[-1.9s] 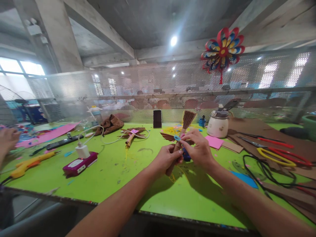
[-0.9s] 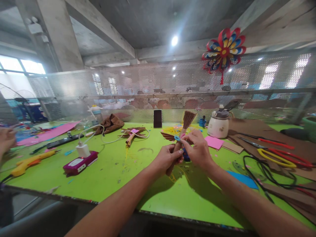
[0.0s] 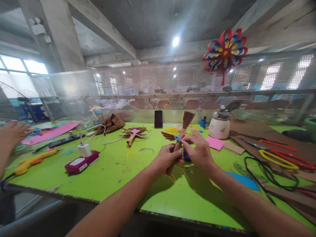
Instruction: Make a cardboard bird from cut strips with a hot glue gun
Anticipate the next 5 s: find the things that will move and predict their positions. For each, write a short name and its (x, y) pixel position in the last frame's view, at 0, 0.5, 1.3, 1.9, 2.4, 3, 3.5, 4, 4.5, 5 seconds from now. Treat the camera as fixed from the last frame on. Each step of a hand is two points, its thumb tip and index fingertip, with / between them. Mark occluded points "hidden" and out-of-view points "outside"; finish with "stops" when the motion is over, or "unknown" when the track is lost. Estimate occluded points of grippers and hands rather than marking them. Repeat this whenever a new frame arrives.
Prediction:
brown cardboard bird with blue loops: (178, 145) (178, 145) (179, 145) (178, 144) (177, 143) (174, 139) (174, 138) (170, 138) (162, 133) (169, 132)
left hand: (186, 152)/(183, 152) (186, 152)/(183, 151) (187, 152)/(184, 153) (185, 151)/(183, 151) (183, 150)/(182, 149) (180, 146)/(178, 144) (178, 146)/(177, 146) (173, 144)/(172, 145) (166, 137)/(165, 137) (175, 137)/(172, 136)
right hand: (184, 141)/(183, 144) (183, 141)/(182, 144) (184, 142)/(183, 145) (184, 141)/(181, 143) (196, 131)/(194, 132) (186, 139)/(187, 139) (181, 143)/(179, 148) (207, 122)/(202, 127) (209, 124)/(211, 131) (212, 126)/(210, 127)

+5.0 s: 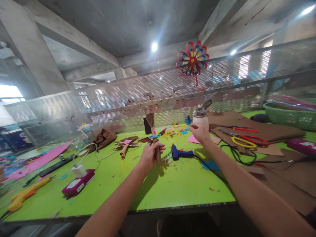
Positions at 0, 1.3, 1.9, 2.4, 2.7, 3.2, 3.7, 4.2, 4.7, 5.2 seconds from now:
left hand: (160, 143)/(158, 142) (154, 143)/(158, 143) (152, 142)/(156, 142) (153, 142)/(157, 142) stops
right hand: (189, 127)/(189, 128) (178, 138)/(181, 144) (182, 146)/(179, 147) (178, 142)/(180, 146) (181, 150)/(180, 147) (185, 157)/(182, 154) (180, 152)/(178, 149) (173, 150)/(174, 152) (174, 152)/(175, 155) (170, 157)/(174, 158)

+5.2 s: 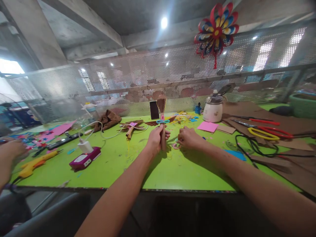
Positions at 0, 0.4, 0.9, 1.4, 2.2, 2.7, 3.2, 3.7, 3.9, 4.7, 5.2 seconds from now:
brown cardboard bird with blue loops: (162, 125) (162, 126) (165, 126) (168, 126) (170, 127) stops
small pink paper strip loop: (176, 146) (175, 145) (174, 139) (175, 133) (175, 135) (175, 136) (176, 136) stops
left hand: (163, 125)/(166, 128) (162, 126)/(166, 129) (165, 126)/(168, 129) (176, 135)/(172, 131) (177, 136)/(174, 129) (177, 136)/(174, 130) (178, 136)/(175, 131) (177, 136)/(175, 131) (177, 137)/(175, 131) stops
right hand: (178, 141)/(181, 142) (179, 147)/(181, 148) (179, 140)/(177, 143) (178, 136)/(178, 139) (179, 140)/(176, 136) (177, 137)/(176, 138) (177, 136)/(175, 138) (179, 138)/(177, 138) (178, 137)/(177, 138) (180, 140)/(178, 140) (181, 137)/(181, 140)

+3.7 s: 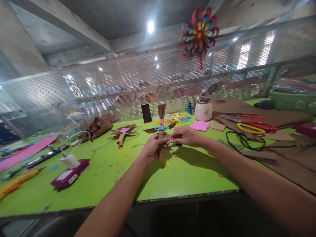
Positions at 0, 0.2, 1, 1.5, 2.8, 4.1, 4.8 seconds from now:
right hand: (171, 142)/(170, 142) (171, 141)/(170, 141) (173, 144)/(171, 144) (173, 140)/(174, 143) (170, 134)/(173, 137) (171, 139)/(168, 138) (172, 141)/(170, 145)

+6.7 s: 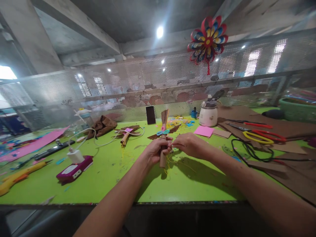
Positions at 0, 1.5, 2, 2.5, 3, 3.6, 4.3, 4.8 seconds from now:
left hand: (171, 145)/(171, 140) (170, 142)/(170, 142) (171, 142)/(171, 144) (171, 144)/(171, 144) (173, 144)/(172, 145) (175, 145)/(173, 146) stops

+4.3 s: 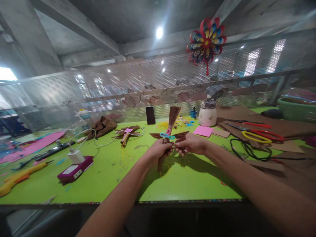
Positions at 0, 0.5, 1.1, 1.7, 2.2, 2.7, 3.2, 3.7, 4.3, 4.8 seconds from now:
brown cardboard bird with blue loops: (167, 139) (166, 140) (165, 139) (162, 136) (162, 137) (162, 135) (161, 133) (159, 134) (160, 133) (163, 136)
small pink paper strip loop: (174, 145) (173, 145) (174, 144) (171, 140) (171, 143) (170, 139) (171, 138) (170, 139) (171, 138) (169, 135)
left hand: (175, 146)/(173, 148) (174, 146)/(172, 148) (172, 145)/(171, 148) (170, 142)/(171, 143) (171, 142)/(170, 144) (170, 138)/(170, 141) (170, 135)/(170, 138) (170, 137)/(168, 139) (170, 137)/(168, 138) (164, 136)/(168, 137)
right hand: (175, 147)/(174, 146) (175, 146)/(175, 146) (174, 145)/(176, 147) (172, 145)/(170, 142) (174, 147)/(170, 145) (174, 142)/(172, 143) (173, 139)/(175, 144) stops

